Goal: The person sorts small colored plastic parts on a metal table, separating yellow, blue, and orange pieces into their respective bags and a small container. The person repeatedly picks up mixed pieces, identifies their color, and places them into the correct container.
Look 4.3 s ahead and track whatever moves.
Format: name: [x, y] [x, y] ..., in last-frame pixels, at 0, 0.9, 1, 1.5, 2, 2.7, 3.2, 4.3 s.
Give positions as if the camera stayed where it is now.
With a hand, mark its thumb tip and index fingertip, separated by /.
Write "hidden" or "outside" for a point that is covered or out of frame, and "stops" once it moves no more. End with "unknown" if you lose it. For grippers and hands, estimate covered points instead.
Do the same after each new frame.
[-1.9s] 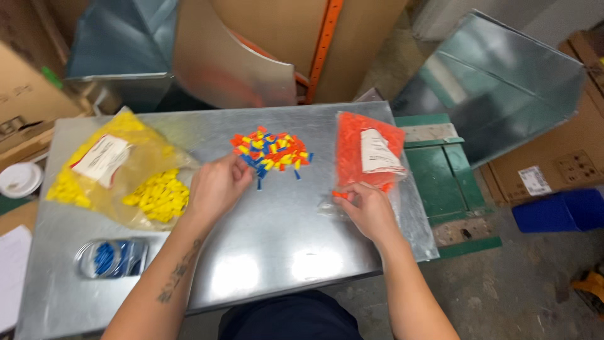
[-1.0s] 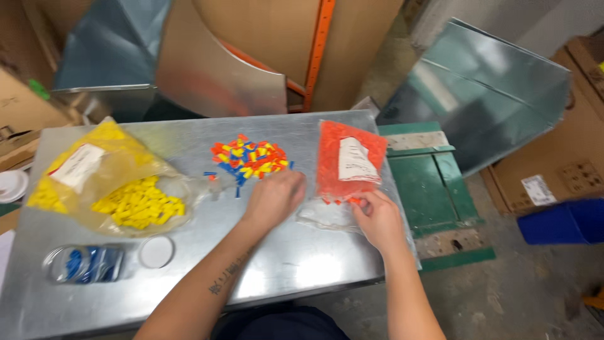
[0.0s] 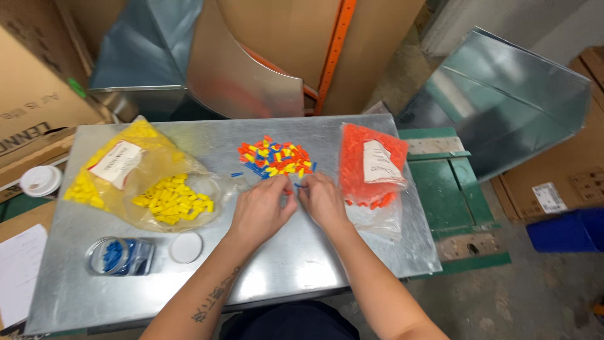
blue plastic piece: [300, 186] [327, 254] [317, 252] [259, 235] [107, 241] hidden hidden hidden
blue plastic piece: hidden hidden hidden [243, 215] [91, 267] hidden hidden hidden
blue plastic piece: [237, 175] [237, 175] [237, 175] [237, 175] [237, 175] hidden hidden [86, 259]
blue plastic piece: hidden hidden hidden hidden [256, 181] [256, 181] [255, 182] [129, 214]
left hand: [288, 196]/[284, 191] [305, 195]/[298, 200] [281, 193]/[272, 191] [239, 221]/[231, 220] [99, 261]/[95, 265] [226, 194]/[224, 185] [229, 166]/[231, 172] [89, 258]/[85, 262]
right hand: [302, 192]/[306, 188] [335, 255]/[337, 252] [324, 253]/[327, 250] [255, 238]/[259, 234] [105, 243]/[103, 238] [266, 184]/[261, 177] [265, 183]/[263, 178] [154, 213]/[144, 202]

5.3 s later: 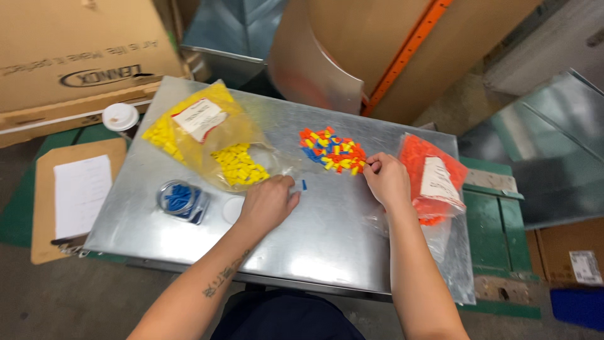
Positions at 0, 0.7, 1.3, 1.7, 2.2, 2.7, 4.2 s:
blue plastic piece: hidden hidden hidden hidden hidden [326, 158] [225, 151]
left hand: [295, 195]/[291, 188] [290, 191]/[283, 187] [167, 214]/[160, 206] [198, 241]/[200, 239] [309, 165]/[308, 162] [302, 145]/[306, 146] [163, 194]/[161, 190]
right hand: [364, 168]/[366, 165] [371, 171]/[375, 173] [200, 185]/[198, 179] [198, 193]/[199, 189] [328, 162]/[328, 156] [328, 166]/[327, 163] [231, 157]/[229, 150]

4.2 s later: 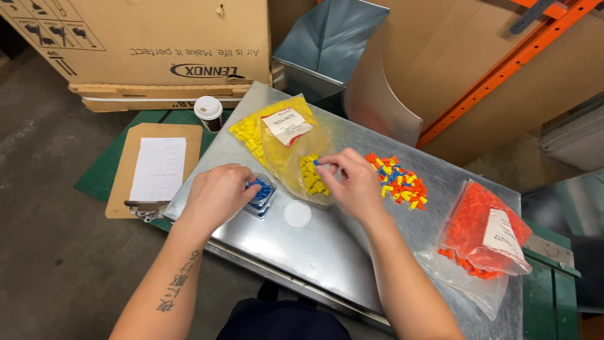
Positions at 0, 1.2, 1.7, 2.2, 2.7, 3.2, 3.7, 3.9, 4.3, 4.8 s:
blue plastic piece: hidden hidden hidden [368, 188] [255, 190] hidden hidden hidden hidden hidden
blue plastic piece: hidden hidden hidden [412, 188] [370, 169] [262, 186] hidden hidden hidden hidden
yellow wire nut: hidden hidden hidden hidden hidden hidden hidden hidden [394, 207] [423, 261]
left hand: [253, 187]/[249, 183] [378, 180]/[380, 177] [388, 182]/[383, 176] [364, 194]/[370, 190] [261, 191]/[262, 185] [253, 238]/[251, 232] [306, 241]/[308, 236] [336, 242]/[337, 239] [382, 206]/[381, 200] [393, 200]/[388, 196]
right hand: [320, 168]/[321, 162] [390, 206]/[391, 203] [412, 185]/[416, 183] [410, 194]/[413, 188] [373, 173]/[378, 167] [263, 187]/[265, 183] [348, 176]/[349, 176] [390, 192]/[393, 190] [393, 215]/[397, 211] [420, 266]/[424, 264]

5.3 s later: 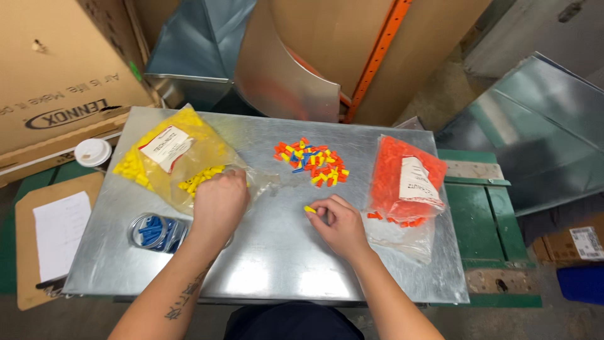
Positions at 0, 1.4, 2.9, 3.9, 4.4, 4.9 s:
yellow wire nut: hidden hidden hidden [323, 173] [262, 164] [237, 190]
left hand: [240, 187]/[240, 190] [309, 183]/[306, 180] [275, 248]/[271, 241] [278, 162]/[276, 154] [247, 204]/[247, 194] [214, 205]/[212, 196]
right hand: [311, 214]/[312, 209] [337, 189]/[339, 177] [240, 201]/[239, 196] [321, 182]/[325, 177] [262, 167]/[264, 161] [240, 199]/[240, 191]

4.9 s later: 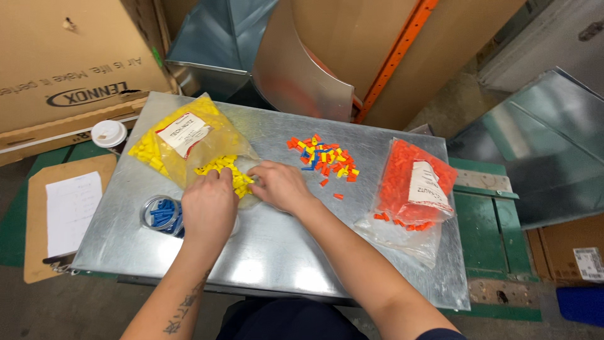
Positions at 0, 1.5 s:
orange wire nut: [338, 196] [412, 221]
left hand: [226, 192]/[225, 183] [388, 232]/[390, 225]
right hand: [252, 189]/[252, 181] [405, 225]/[407, 219]

